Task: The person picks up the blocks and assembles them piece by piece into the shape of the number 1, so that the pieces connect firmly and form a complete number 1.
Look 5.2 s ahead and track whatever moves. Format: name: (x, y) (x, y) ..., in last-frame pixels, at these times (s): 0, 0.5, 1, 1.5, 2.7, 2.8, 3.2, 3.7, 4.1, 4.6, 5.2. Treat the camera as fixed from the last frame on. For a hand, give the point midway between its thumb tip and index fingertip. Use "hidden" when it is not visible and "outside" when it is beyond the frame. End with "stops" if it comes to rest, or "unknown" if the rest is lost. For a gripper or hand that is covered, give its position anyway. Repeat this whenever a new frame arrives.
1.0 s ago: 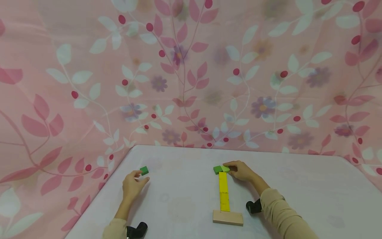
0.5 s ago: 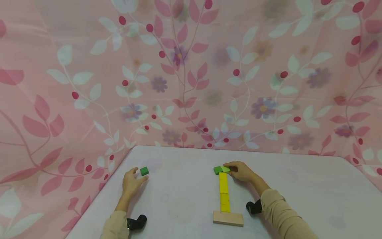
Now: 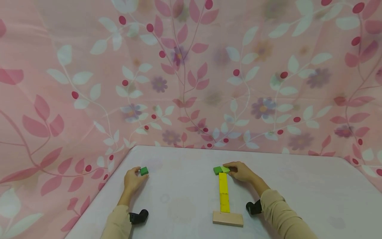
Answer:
small dark green cube block: (144, 171) (146, 170) (146, 171) (151, 172) (164, 172) (166, 172) (172, 172) (177, 172) (179, 171) (183, 171) (192, 171)
left hand: (141, 172) (141, 173) (143, 174) (148, 175) (162, 175) (163, 175) (169, 174) (174, 174) (177, 174) (181, 173) (189, 173)

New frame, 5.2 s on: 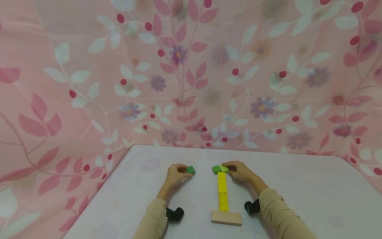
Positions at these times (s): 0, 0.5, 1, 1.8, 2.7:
small dark green cube block: (191, 170) (196, 170) (200, 170) (206, 171) hidden
left hand: (188, 173) (193, 173) (199, 172) (205, 173) unknown

